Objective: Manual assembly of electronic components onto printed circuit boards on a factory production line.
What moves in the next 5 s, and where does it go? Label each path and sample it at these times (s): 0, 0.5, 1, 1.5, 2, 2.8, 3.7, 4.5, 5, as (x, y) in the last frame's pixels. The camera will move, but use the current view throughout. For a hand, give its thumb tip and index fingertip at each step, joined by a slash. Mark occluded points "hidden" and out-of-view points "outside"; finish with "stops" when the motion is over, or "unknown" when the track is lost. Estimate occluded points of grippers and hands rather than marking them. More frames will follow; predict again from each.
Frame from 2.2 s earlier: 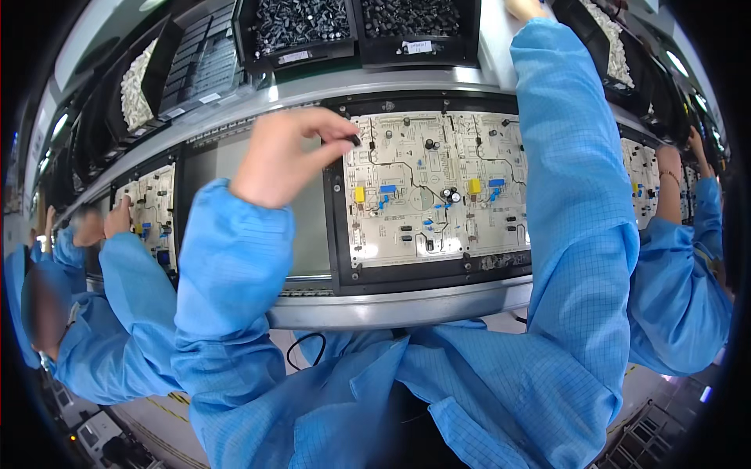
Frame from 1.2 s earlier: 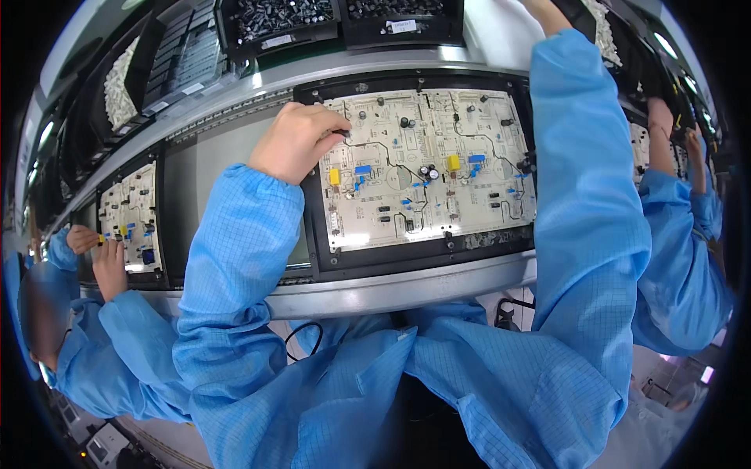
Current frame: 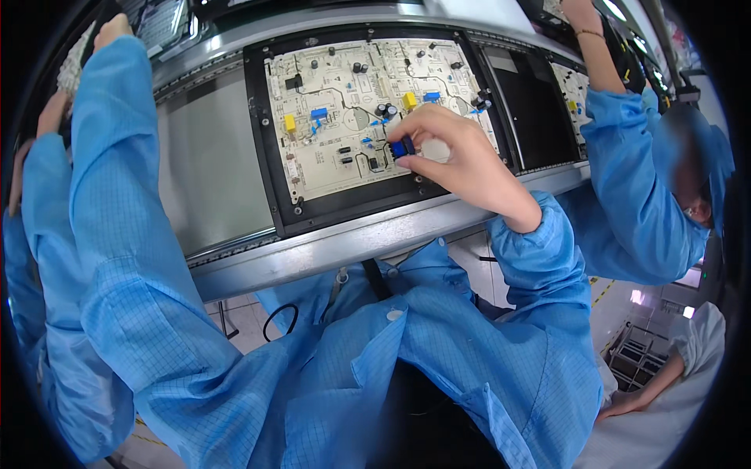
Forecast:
blue and black transformer: (401, 148) (395, 148) (381, 159) (375, 165) (360, 152) stops
flat black rectangular component: hidden hidden hidden hidden hidden (390, 57) (375, 55) (369, 63) (366, 66)
left hand: (129, 20)/(122, 19) outside outside outside (313, 31)/(308, 18) (381, 56)/(387, 49) (377, 57)/(380, 46) (363, 74)/(370, 62) outside
right hand: (412, 164)/(402, 138) (403, 160)/(401, 130) (400, 163)/(395, 131) (396, 169)/(388, 140) (376, 41)/(374, 27) outside outside outside outside

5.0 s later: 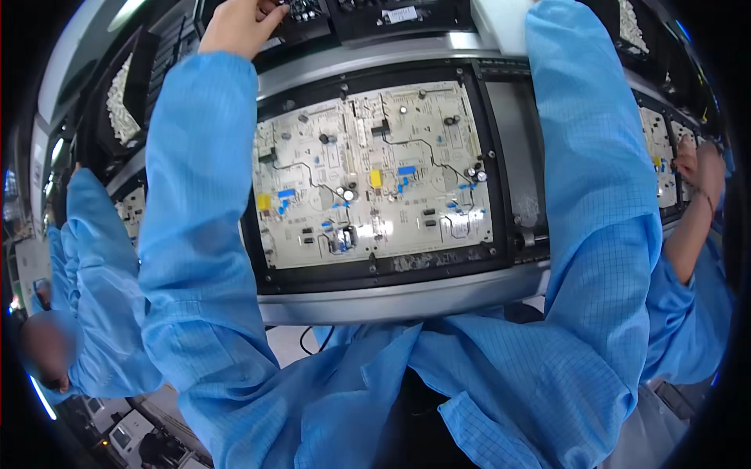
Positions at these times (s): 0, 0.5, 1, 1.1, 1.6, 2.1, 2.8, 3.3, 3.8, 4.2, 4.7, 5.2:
blue and black transformer: hidden hidden (517, 241) (514, 243) (507, 236) (493, 246) (469, 237) (428, 249) (491, 312) (399, 313) (278, 303) (278, 303)
small black cylindrical capacitor: hidden hidden hidden hidden hidden hidden (360, 137) hidden hidden hidden (257, 267) (290, 267)
left hand: (276, 13)/(273, 5) (304, 17)/(295, 9) (305, 11)/(297, 4) (305, 10)/(297, 2) outside (327, 98)/(334, 79) (358, 144)/(367, 127) (335, 141)/(345, 126) (452, 202)/(458, 191) (524, 205)/(522, 191) (268, 267)/(259, 253) (297, 269)/(289, 261)
right hand: outside outside (508, 254)/(506, 218) (506, 250)/(506, 217) (507, 239)/(497, 202) (498, 238)/(491, 204) (486, 222)/(476, 197) (466, 226)/(458, 206) (505, 255)/(501, 227) (545, 240)/(542, 211) (299, 181)/(281, 146) outside

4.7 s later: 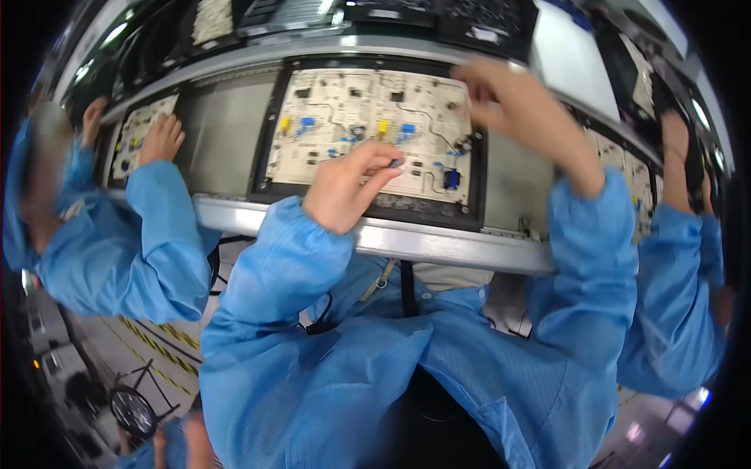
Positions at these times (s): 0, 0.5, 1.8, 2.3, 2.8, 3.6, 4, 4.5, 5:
small black cylindrical capacitor: (395, 163) (415, 182) (426, 176) (426, 176) (426, 176) (426, 176) hidden hidden hidden
black carrier with circuit boards: (620, 182) (620, 182) (620, 182) (620, 182) (603, 178) (596, 170) (579, 165) (554, 161) (554, 161)
flat black rectangular component: hidden hidden hidden hidden hidden hidden (559, 82) (533, 110) (529, 108)
left hand: (401, 171)/(399, 153) (412, 191)/(414, 177) (420, 184)/(420, 164) outside outside outside (493, 66)/(493, 55) (503, 106)/(502, 98) (493, 106)/(496, 97)
right hand: (469, 104)/(467, 76) outside outside (542, 55)/(547, 50) (569, 236)/(574, 231) (524, 204)/(528, 194) (475, 211)/(476, 195) (563, 99)/(556, 90) (555, 97)/(556, 93)

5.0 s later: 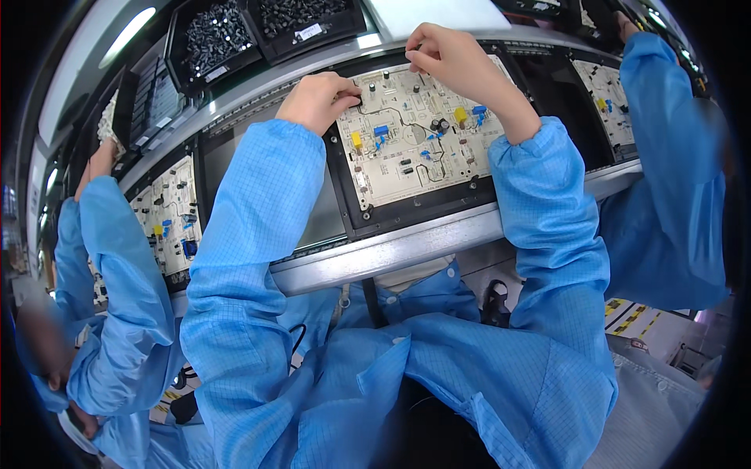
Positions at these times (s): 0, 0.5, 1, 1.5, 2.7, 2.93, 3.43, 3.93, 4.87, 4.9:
small black cylindrical capacitor: (413, 50) (414, 60) (413, 76) (398, 92) (376, 124) (392, 96) (380, 99) stops
flat black rectangular component: (354, 100) (352, 103) (336, 112) stops
left hand: (352, 102)/(353, 90) (353, 110)/(352, 93) (247, 42)/(239, 40) outside (161, 78)/(147, 71) (114, 168)/(102, 157) (117, 188)/(111, 175) (101, 212)/(95, 200) (210, 38)/(211, 34) (226, 33)/(227, 28)
right hand: (410, 54)/(411, 48) (414, 62)/(423, 57) (419, 72)/(419, 66) (412, 89)/(408, 84) (388, 94)/(383, 79) (407, 88)/(403, 81) (396, 85)/(395, 78) outside outside outside

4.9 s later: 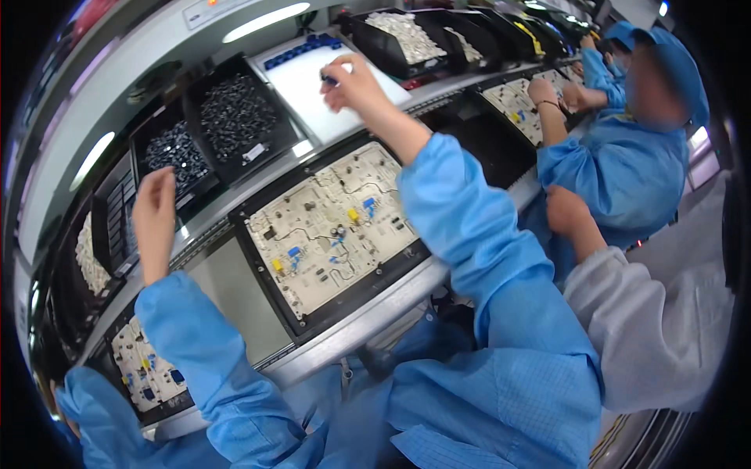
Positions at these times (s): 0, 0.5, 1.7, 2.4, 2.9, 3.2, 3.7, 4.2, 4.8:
blue and black transformer: (330, 79) (299, 164) (291, 198) (309, 196) (330, 260) (351, 280) (353, 273) (351, 277) (343, 280)
small black cylindrical capacitor: hidden hidden hidden hidden hidden hidden hidden (232, 253) (268, 257)
left hand: (160, 185)/(159, 178) (188, 172)/(180, 169) (188, 179)/(185, 172) (201, 272)/(207, 262) (246, 299)/(250, 285) (267, 278)/(273, 265) (241, 258)/(239, 244) (235, 256)/(232, 241) (273, 261)/(266, 244)
right hand: (314, 75)/(323, 70) (285, 173)/(283, 164) (283, 210)/(281, 197) (308, 181)/(303, 171) (357, 236)/(335, 209) (385, 263)/(368, 244) (384, 257)/(365, 242) (382, 261)/(362, 248) (375, 264)/(358, 248)

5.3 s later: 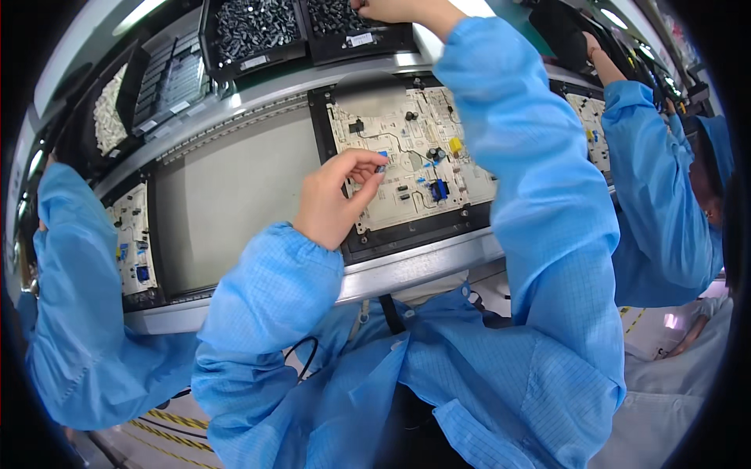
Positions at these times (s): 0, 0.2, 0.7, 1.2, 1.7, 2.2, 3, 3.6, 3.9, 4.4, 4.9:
small black cylindrical capacitor: (380, 169) (379, 172) (404, 197) (391, 191) (391, 198) (390, 205) stops
left hand: (381, 178)/(383, 162) (377, 183)/(381, 167) (401, 206)/(403, 193) (391, 196)/(391, 186) (394, 202)/(395, 191) (383, 201)/(378, 186) (262, 35)/(254, 31) (241, 38)/(241, 33) (246, 31)/(250, 24) (253, 17)/(256, 14) (277, 85)/(283, 76)
right hand: (370, 3)/(369, 2) (363, 9)/(364, 8) (440, 50)/(441, 34) (442, 47)/(443, 32) (469, 45)/(462, 40) (466, 95)/(461, 93) (473, 104)/(466, 101) (463, 102)/(457, 97) (462, 101)/(456, 97) (467, 108)/(460, 102) (464, 107)/(458, 98)

